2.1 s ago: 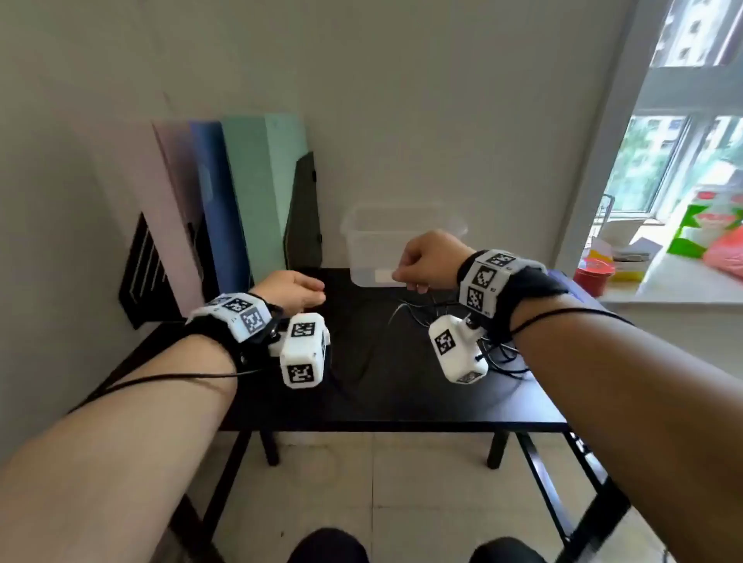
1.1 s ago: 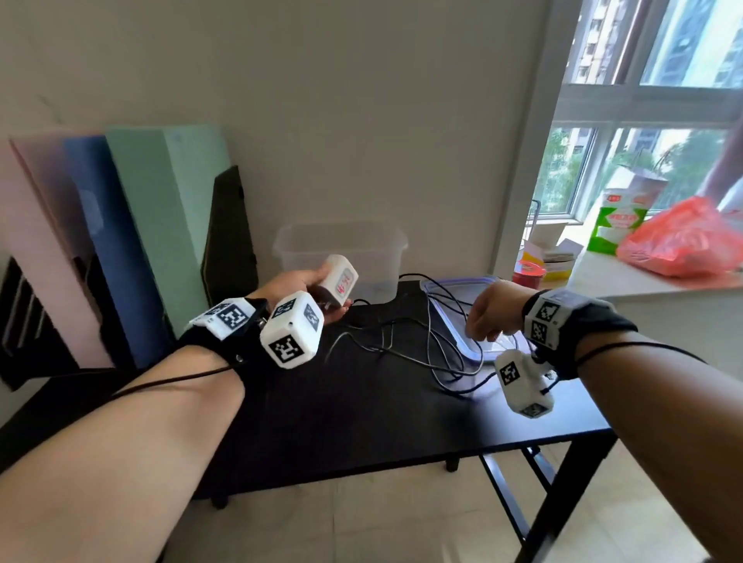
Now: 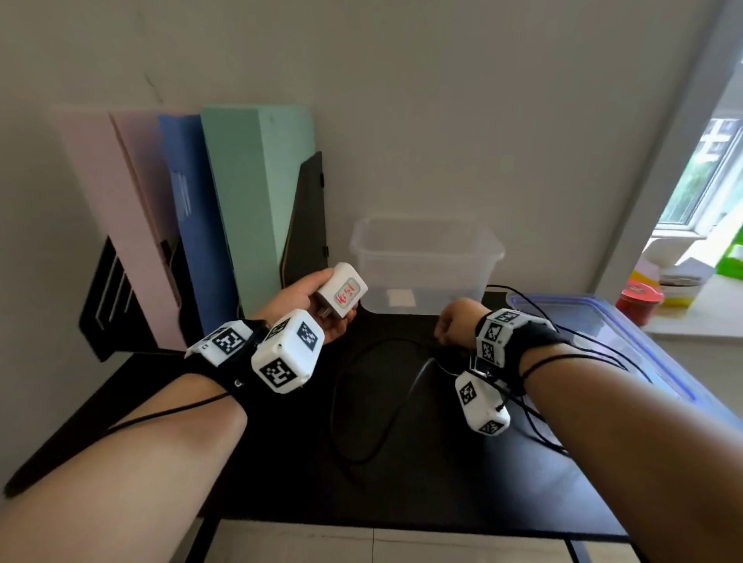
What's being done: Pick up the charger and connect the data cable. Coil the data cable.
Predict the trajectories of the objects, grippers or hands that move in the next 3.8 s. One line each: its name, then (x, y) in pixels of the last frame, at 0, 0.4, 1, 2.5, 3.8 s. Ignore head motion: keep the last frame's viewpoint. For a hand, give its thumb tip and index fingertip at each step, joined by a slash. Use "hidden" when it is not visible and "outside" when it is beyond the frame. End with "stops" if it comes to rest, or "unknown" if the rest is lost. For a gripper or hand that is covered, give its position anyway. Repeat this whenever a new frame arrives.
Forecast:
white charger with red label: (342, 289) (369, 296) (363, 202) (526, 321) (442, 302)
black data cable: (430, 362) (472, 343) (519, 368) (554, 390) (482, 357)
left hand: (332, 269)/(355, 293) (361, 276)/(379, 296) (340, 188)/(369, 195) (543, 301)/(539, 299) (463, 269)/(464, 265)
right hand: (442, 337)/(443, 337) (459, 299)/(450, 284) (518, 298)/(517, 294) (586, 294)/(599, 291) (495, 233)/(507, 237)

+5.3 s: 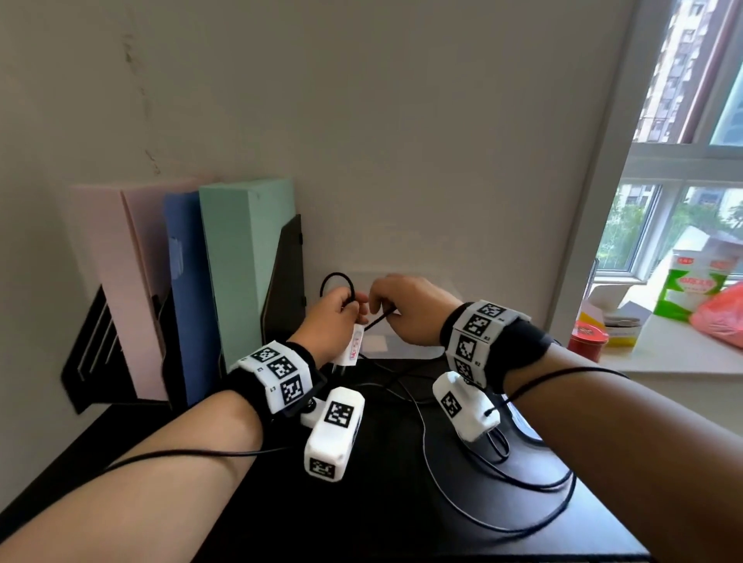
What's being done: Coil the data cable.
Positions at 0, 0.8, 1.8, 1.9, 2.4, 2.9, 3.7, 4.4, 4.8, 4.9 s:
white charger with red label: (351, 345) (337, 356) (374, 350) (366, 353) (366, 389) (360, 363) (360, 372) (358, 377) (309, 351) (304, 342)
black data cable: (416, 400) (410, 385) (393, 299) (393, 299) (387, 313) (375, 279) (369, 274) (388, 312) (349, 273) (341, 270)
left hand: (354, 300)/(368, 300) (366, 297)/(371, 312) (361, 322)/(388, 299) (360, 324)/(374, 301) (381, 291)/(384, 288) (332, 241)/(356, 251) (337, 252)/(350, 263) (353, 253)/(371, 267) (275, 235)/(298, 242) (264, 232)/(284, 237)
right hand: (394, 309)/(370, 311) (388, 298)/(396, 294) (407, 244)/(401, 224) (401, 247)/(396, 222) (387, 277)/(373, 276) (391, 304)/(381, 311) (386, 284)/(385, 298) (396, 315)/(397, 299) (441, 371)/(450, 333) (464, 378)/(484, 355)

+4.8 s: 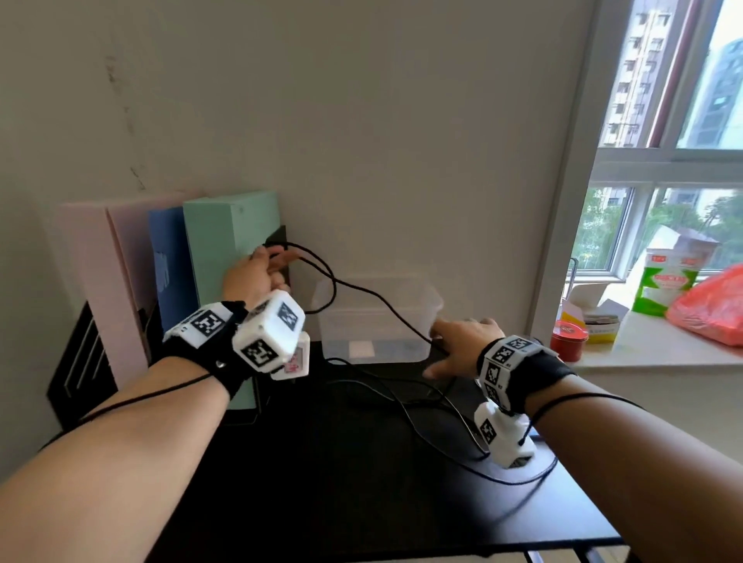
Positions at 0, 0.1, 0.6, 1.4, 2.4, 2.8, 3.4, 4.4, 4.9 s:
white charger with red label: (295, 358) (290, 349) (326, 365) hidden (300, 343) (292, 356) hidden (338, 370) (283, 343)
black data cable: (332, 281) (324, 278) (333, 291) (377, 315) (328, 258) (318, 268) (341, 286) (363, 290) (303, 257)
left hand: (259, 247)/(281, 252) (248, 244)/(268, 248) (304, 255)/(327, 251) (364, 263)/(377, 273) (257, 225)/(265, 246) (263, 238)/(268, 257) (327, 253)/(338, 267) (332, 241)/(332, 260) (245, 217)/(253, 238)
right hand: (423, 372)/(433, 336) (446, 378)/(465, 356) (408, 315)/(400, 310) (361, 284)/(363, 265) (434, 322)/(436, 329) (423, 269)/(404, 267) (349, 304)/(344, 306) (379, 299)/(387, 297) (437, 310)/(432, 314)

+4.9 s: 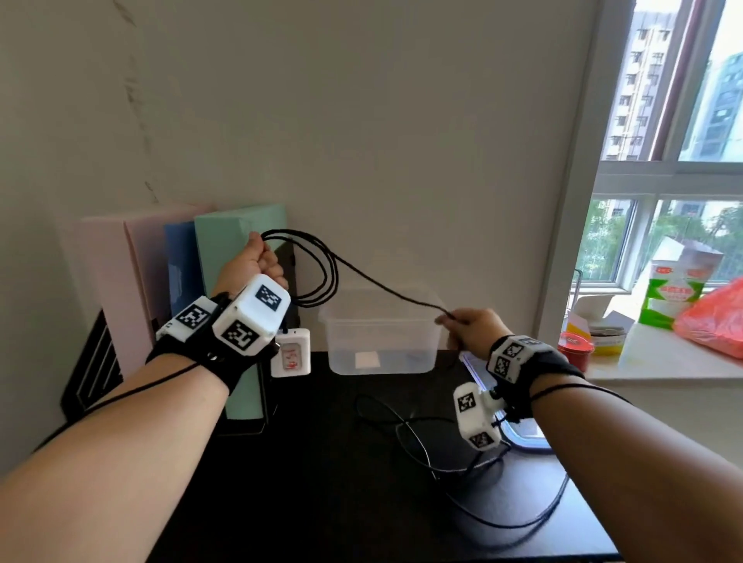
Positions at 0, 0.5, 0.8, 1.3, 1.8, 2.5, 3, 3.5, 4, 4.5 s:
white charger with red label: (291, 353) (313, 360) (321, 380) (332, 381) (346, 382) (297, 354) (300, 367) (305, 378) (319, 392) (337, 411)
black data cable: (311, 269) (325, 280) (357, 306) (359, 317) (363, 302) (316, 273) (323, 279) (325, 298) (345, 313) (373, 335)
left hand: (256, 230)/(264, 250) (286, 242)/(287, 257) (307, 253)/(319, 267) (360, 278)/(364, 301) (336, 249)/(335, 276) (257, 229)/(267, 250) (275, 236)/(285, 262) (282, 249)/(297, 272) (344, 278)/(350, 299) (360, 268)/(359, 302)
right hand: (442, 321)/(437, 325) (442, 333)/(439, 336) (396, 363)/(412, 363) (347, 296)/(354, 286) (381, 271)/(382, 293) (423, 322)/(424, 337) (443, 258)/(431, 258) (432, 339)/(420, 340) (353, 315)/(359, 316) (362, 282)/(363, 301)

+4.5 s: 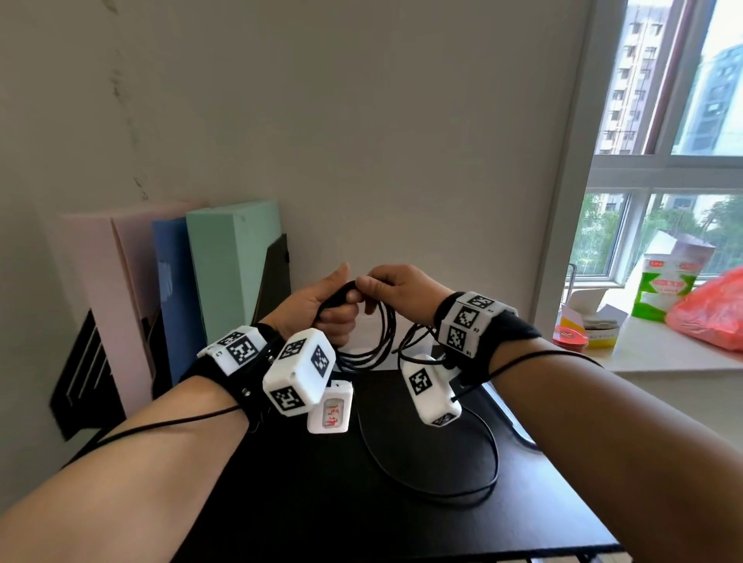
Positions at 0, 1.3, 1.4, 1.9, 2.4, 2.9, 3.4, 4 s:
white charger with red label: (331, 409) (282, 342) (284, 351) (301, 360) hidden hidden hidden (319, 371)
black data cable: (367, 331) (300, 257) (309, 263) (316, 277) (331, 301) (326, 290) (327, 299) (328, 295)
left hand: (353, 264)/(353, 299) (243, 213)/(255, 234) (255, 219)/(266, 241) (273, 245)/(277, 255) (321, 273)/(327, 282) (310, 263)/(312, 271) (321, 280)/(324, 293) (298, 258)/(303, 263)
right hand: (356, 278)/(357, 297) (445, 358)/(452, 345) (423, 360)/(438, 347) (430, 344)/(424, 349) (359, 355)/(357, 355) (364, 353)/(355, 341) (380, 335)/(339, 324) (386, 330)/(353, 323)

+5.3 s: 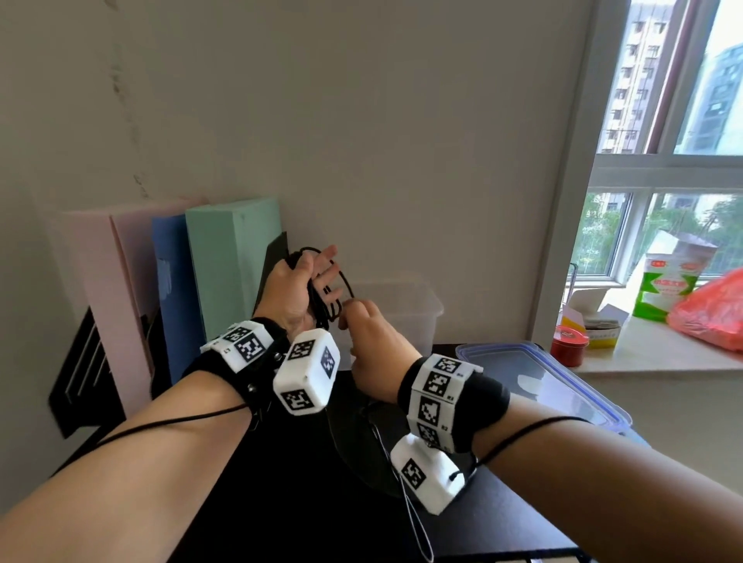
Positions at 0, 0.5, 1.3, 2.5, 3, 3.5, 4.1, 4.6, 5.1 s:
white charger with red label: hidden (338, 376) (328, 398) (299, 375) (317, 355) (309, 355) (303, 377) (301, 360) (300, 364)
black data cable: (324, 290) (322, 307) (361, 326) (316, 290) (333, 271) (325, 265) (320, 290) (304, 276) (305, 280)
left hand: (308, 255)/(323, 254) (313, 260)/(327, 259) (357, 286)/(358, 306) (282, 248)/(284, 270) (301, 229)/(306, 254) (285, 222)/(293, 248) (289, 247)/(294, 271) (259, 236)/(272, 258) (260, 239)/(272, 260)
right hand: (360, 357)/(344, 327) (360, 335)/(339, 329) (379, 318)/(360, 293) (476, 329)/(476, 326) (378, 272)/(379, 283) (360, 285)/(356, 297) (393, 271)/(386, 273) (361, 336)/(384, 337) (377, 283)/(379, 311)

